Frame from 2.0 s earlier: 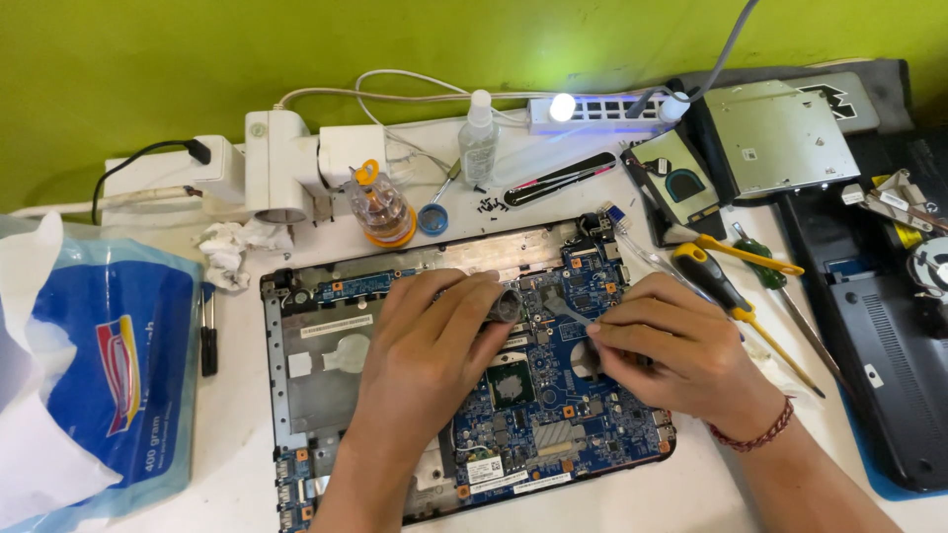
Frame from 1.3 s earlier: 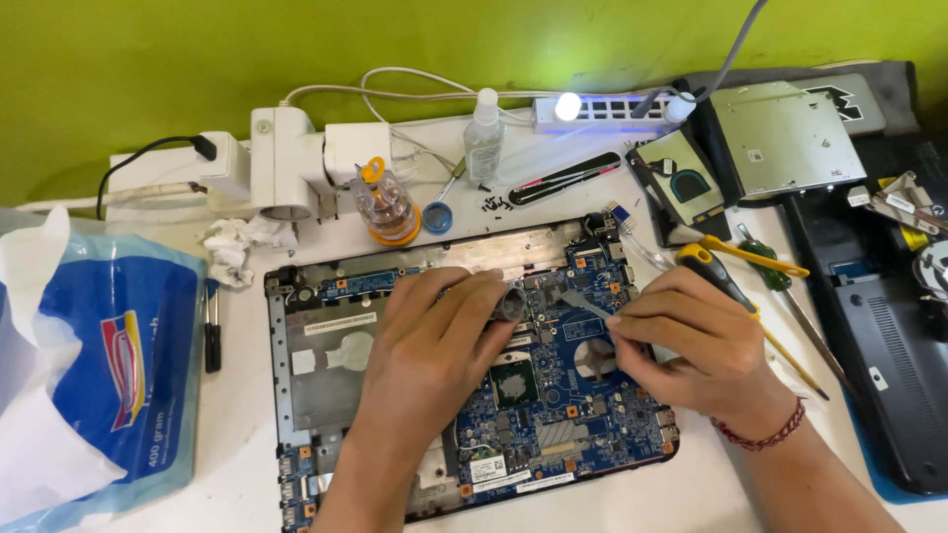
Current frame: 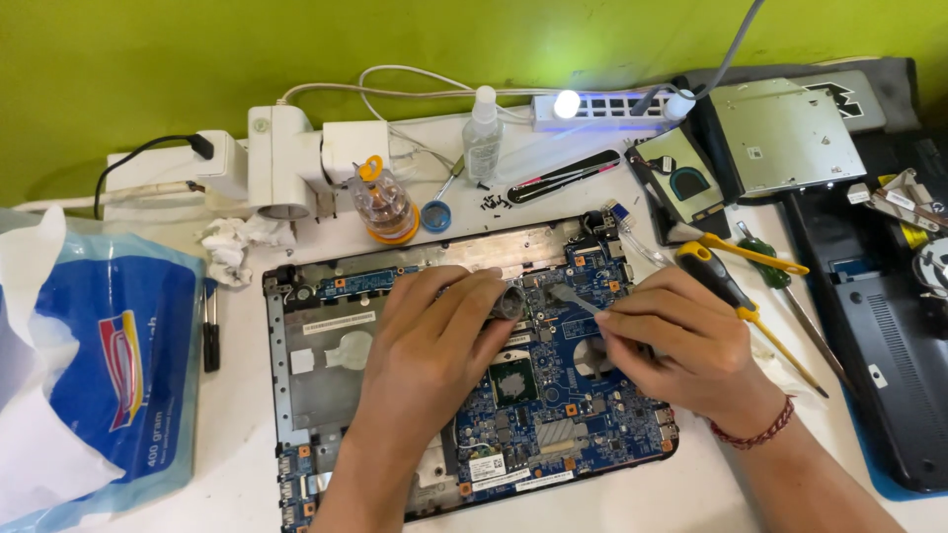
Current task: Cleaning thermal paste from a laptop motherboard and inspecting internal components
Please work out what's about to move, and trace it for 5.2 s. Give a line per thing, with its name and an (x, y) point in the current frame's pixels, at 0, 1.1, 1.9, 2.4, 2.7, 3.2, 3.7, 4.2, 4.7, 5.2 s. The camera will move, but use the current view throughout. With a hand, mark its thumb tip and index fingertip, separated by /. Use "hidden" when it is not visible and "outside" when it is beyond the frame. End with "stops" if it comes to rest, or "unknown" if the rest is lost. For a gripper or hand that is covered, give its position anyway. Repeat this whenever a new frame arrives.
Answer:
small plastic spatula: (579, 302) (605, 286) (585, 293) (585, 300) (584, 303) (583, 302) (582, 302) (588, 302) (599, 295) (590, 294)
left hand: (511, 316)/(500, 284) (516, 317)/(499, 284) (530, 323)/(500, 284) (524, 318)/(497, 284) stops
right hand: (595, 324)/(603, 323) (642, 295)/(631, 277) (616, 304)/(619, 288) (609, 322)/(611, 312) (608, 325)/(609, 316) (606, 321)/(607, 314) (606, 323)/(606, 316) (613, 321)/(616, 317) (619, 313)/(625, 309) (617, 316)/(618, 304)

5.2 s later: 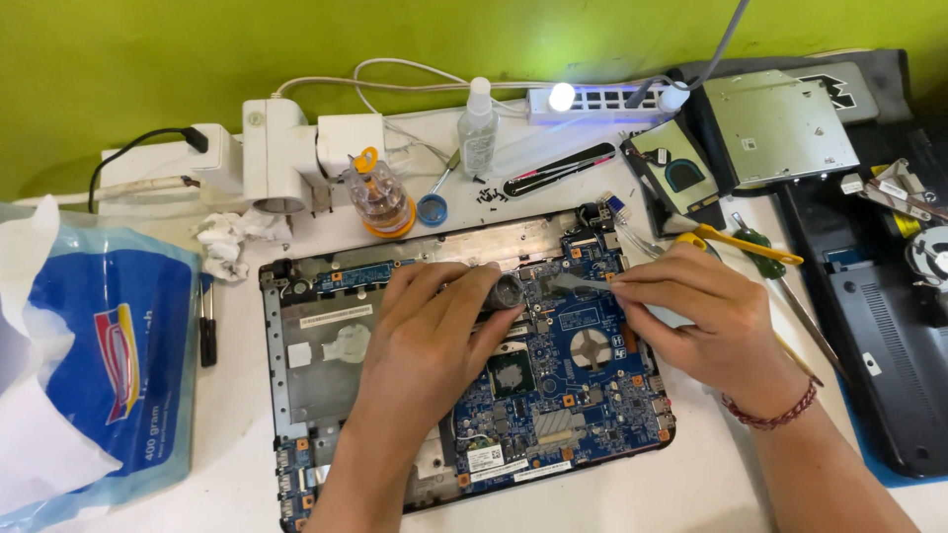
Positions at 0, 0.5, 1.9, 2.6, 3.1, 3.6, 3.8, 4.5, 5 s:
small plastic spatula: (587, 284) (607, 279) (558, 250) (556, 252) (556, 249) stops
right hand: (613, 306)/(614, 293) (631, 289)/(636, 273) (559, 234)/(549, 202) (559, 231)/(549, 203) (560, 228)/(553, 200) (564, 226)/(558, 196) (562, 235)/(554, 205) (568, 222)/(560, 194) (563, 225)/(553, 196)

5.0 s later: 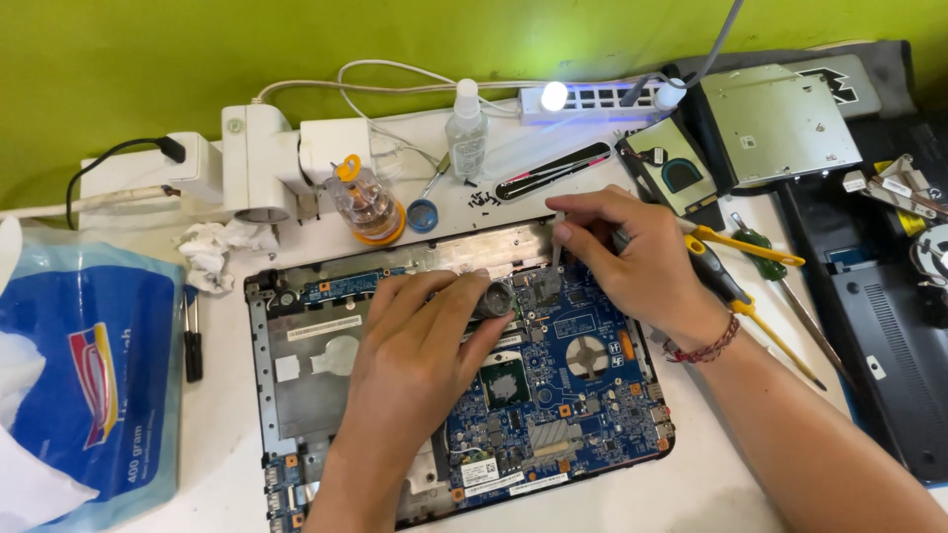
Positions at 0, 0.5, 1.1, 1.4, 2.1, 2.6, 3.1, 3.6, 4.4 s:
small plastic spatula: (557, 252) (560, 247) (553, 253) (560, 247) (560, 248) (571, 237) (579, 233) (553, 255) (558, 248)
right hand: (559, 230)/(548, 200) (564, 223)/(555, 198) (559, 228)/(550, 202) (564, 225)/(553, 200) (565, 222)/(551, 198) (581, 203)/(569, 186) (594, 200)/(587, 181) (560, 230)/(548, 210) (565, 223)/(555, 202)

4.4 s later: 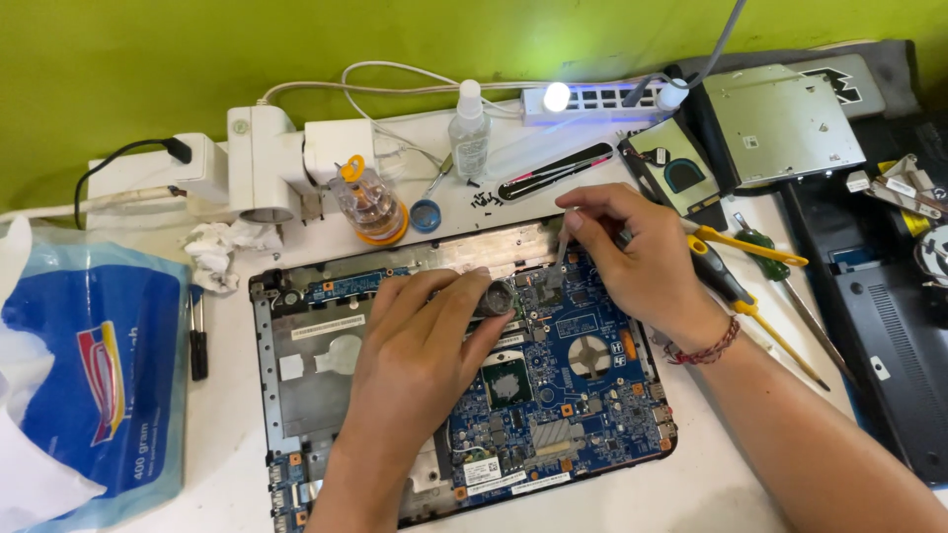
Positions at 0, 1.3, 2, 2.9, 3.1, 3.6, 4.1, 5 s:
small plastic spatula: (563, 246) (561, 252) (566, 242) (561, 251) (569, 246) (561, 249) (561, 251) (589, 202)
right hand: (570, 220)/(560, 200) (570, 223)/(558, 204) (577, 209)/(564, 196) (570, 221)/(556, 205) (577, 213)/(564, 201) (569, 218)/(556, 203) (565, 223)/(550, 208) (632, 171)/(630, 157)

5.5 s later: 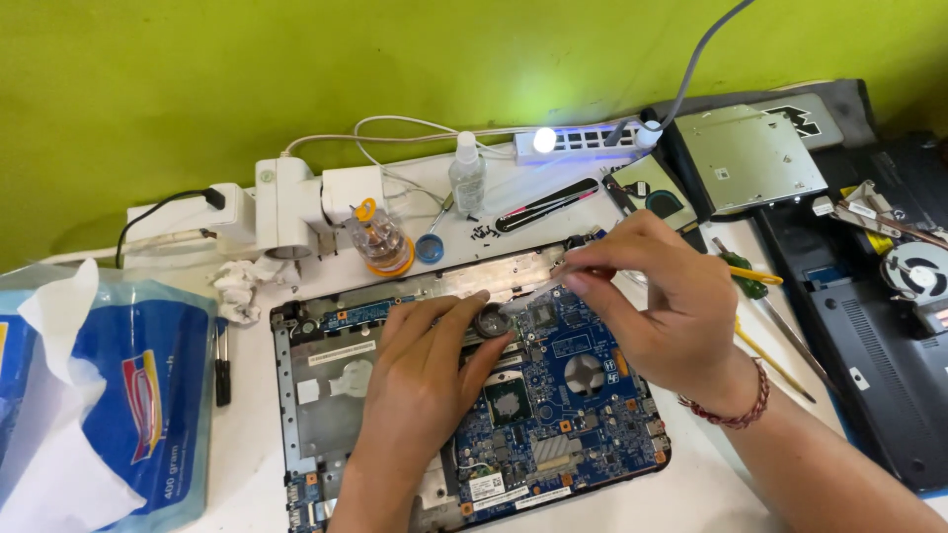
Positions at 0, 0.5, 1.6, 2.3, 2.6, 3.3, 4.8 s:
small round jar of thermal paste: (490, 321) (488, 317) (501, 326) (521, 350) (493, 313) (490, 315) (478, 306)
small plastic spatula: (533, 296) (523, 257) (483, 293) (526, 292) (522, 311) (510, 323) (513, 296)
left hand: (511, 337)/(483, 298) (509, 334)/(480, 300) (515, 351)/(501, 302) (535, 375)/(530, 330) (497, 334)/(491, 287) (497, 330)/(478, 293) (496, 329)/(474, 284)
right hand: (566, 277)/(573, 258) (559, 270)/(577, 259) (527, 294)/(505, 291) (537, 307)/(518, 307) (537, 316)/(528, 323) (523, 332)/(527, 350) (543, 299)/(528, 283)

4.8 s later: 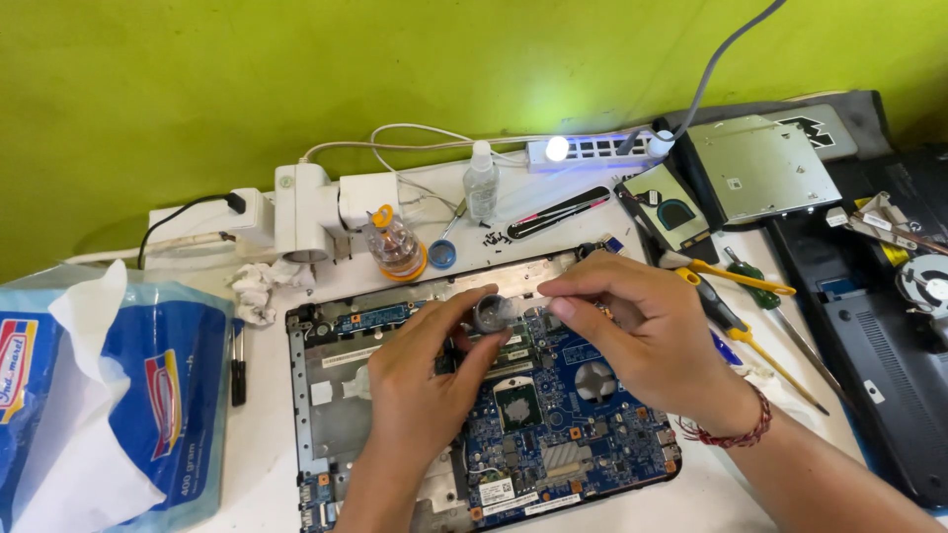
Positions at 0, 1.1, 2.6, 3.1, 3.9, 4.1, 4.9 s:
small round jar of thermal paste: (492, 312) (470, 297) (557, 225) stops
small plastic spatula: (526, 303) (591, 215) (695, 207) (646, 238) (585, 275) (574, 281) (578, 331)
crumpled white tissue: (763, 385) (763, 385) (763, 385) (770, 398) (597, 296) (581, 285) (600, 370)
left hand: (508, 336)/(488, 291) (476, 318)/(464, 268) (638, 293)/(640, 274) (705, 380)/(698, 349) (510, 272)/(513, 249) (533, 291)/(514, 250) (544, 342)/(561, 334)
right hand: (556, 307)/(541, 291) (585, 254)/(582, 194) (763, 187)/(700, 208) (795, 182)/(766, 277) (613, 283)/(599, 274) (594, 288)/(582, 282) (602, 338)/(581, 334)

